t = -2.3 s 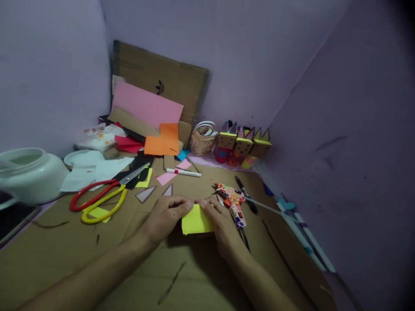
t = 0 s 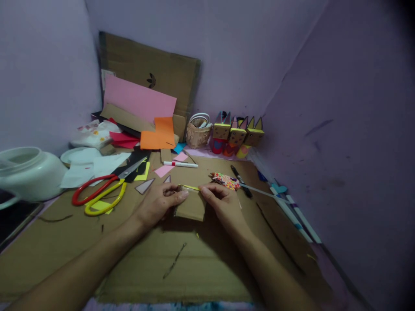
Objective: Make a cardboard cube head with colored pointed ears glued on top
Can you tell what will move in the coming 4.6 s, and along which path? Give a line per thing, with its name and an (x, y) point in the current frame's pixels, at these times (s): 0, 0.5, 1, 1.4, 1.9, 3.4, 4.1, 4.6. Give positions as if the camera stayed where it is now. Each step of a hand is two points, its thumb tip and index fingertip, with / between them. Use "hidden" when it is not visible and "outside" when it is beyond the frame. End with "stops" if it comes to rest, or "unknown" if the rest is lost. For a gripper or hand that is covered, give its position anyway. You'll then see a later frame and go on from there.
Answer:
cardboard cube with yellow top: (189, 203) (194, 195) (192, 191) (192, 191) (196, 188) stops
colorful patterned glue gun: (226, 181) (226, 181) (227, 188) (226, 185) (238, 168) (239, 182) (232, 190) (232, 192)
triangular cardboard ear: (167, 180) (167, 180) (167, 180) (167, 180) (167, 180) (195, 169) (194, 173) (194, 175)
left hand: (190, 191)/(186, 196) (190, 196)/(186, 186) (186, 203)/(186, 182) (184, 206)/(186, 182) (149, 173)/(151, 167) (196, 167)/(195, 170) (193, 171)/(194, 176) (190, 174)/(193, 178)
right hand: (201, 189)/(198, 191) (207, 186)/(202, 187) (231, 186)/(237, 195) (226, 195)/(234, 201) (231, 185)/(233, 185) (241, 192)/(229, 185) (232, 201)/(222, 200) (230, 204)/(222, 196)

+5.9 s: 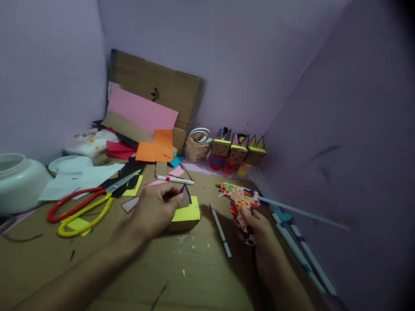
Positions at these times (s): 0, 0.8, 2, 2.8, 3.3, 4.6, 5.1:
colorful patterned glue gun: (241, 199) (222, 199) stops
triangular cardboard ear: (185, 196) (202, 219) (212, 207) (203, 213) (208, 213) (204, 214) (209, 217)
left hand: (183, 195)/(184, 199) (197, 216)/(200, 230) (185, 225)/(185, 197) (185, 232)/(188, 205) (182, 231)/(186, 203) (183, 233)/(187, 205) (186, 231)/(187, 203)
right hand: (237, 207)/(234, 217) (204, 225)/(201, 216) (218, 209)/(213, 208) (210, 213)/(207, 212) (215, 214)/(212, 213) (211, 214)/(207, 215) (213, 217)/(210, 217)

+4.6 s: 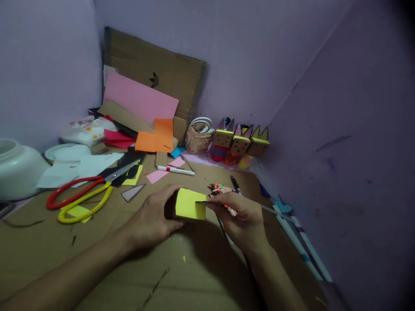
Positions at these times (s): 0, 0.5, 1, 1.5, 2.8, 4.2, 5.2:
cardboard cube with yellow top: (191, 205) (190, 204) (190, 204) (191, 204) (191, 206) (204, 211) (204, 211)
left hand: (184, 221)/(188, 194) (187, 220)/(188, 193) (186, 219)/(187, 193) (186, 219)/(190, 193) (188, 221)/(190, 197) (203, 195)/(204, 202) (204, 195)/(203, 202)
right hand: (212, 204)/(208, 204) (214, 206)/(212, 206) (215, 200)/(211, 199) (213, 200)/(208, 198) (209, 200)/(202, 197) (194, 223)/(197, 197) (195, 223)/(196, 197)

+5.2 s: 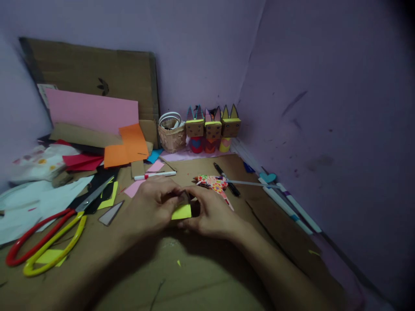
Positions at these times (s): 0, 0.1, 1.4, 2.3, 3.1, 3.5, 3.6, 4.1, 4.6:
cardboard cube with yellow top: (184, 211) (184, 211) (184, 210) (171, 211) stops
left hand: (179, 195)/(181, 202) (180, 194)/(181, 202) (174, 195)/(177, 205) (168, 229)/(163, 187) (168, 229)/(170, 207) stops
right hand: (179, 225)/(175, 199) (179, 225)/(175, 200) (180, 226)/(174, 197) (182, 216)/(179, 184) (187, 199)/(180, 203) stops

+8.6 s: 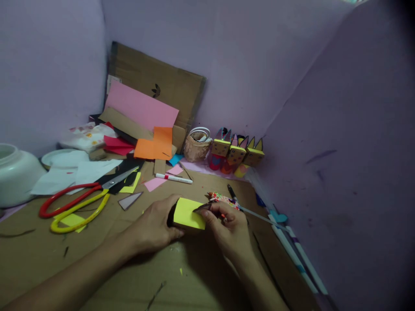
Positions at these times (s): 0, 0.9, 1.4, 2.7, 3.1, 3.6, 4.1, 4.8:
triangular cardboard ear: (203, 209) (204, 209) (204, 208) (204, 209) (203, 209) (203, 209) (201, 200) (203, 204)
left hand: (185, 231)/(186, 215) (185, 231)/(187, 214) (185, 232)/(186, 212) (184, 231)/(186, 214) (183, 232)/(185, 213) (183, 232)/(185, 214) (187, 226)/(190, 205) (186, 231)/(187, 208)
right hand: (205, 210)/(200, 214) (204, 211)/(200, 214) (204, 211)/(200, 213) (204, 211)/(201, 216) (204, 211)/(201, 215) (204, 211)/(200, 214) (216, 202)/(212, 201) (216, 198)/(212, 202)

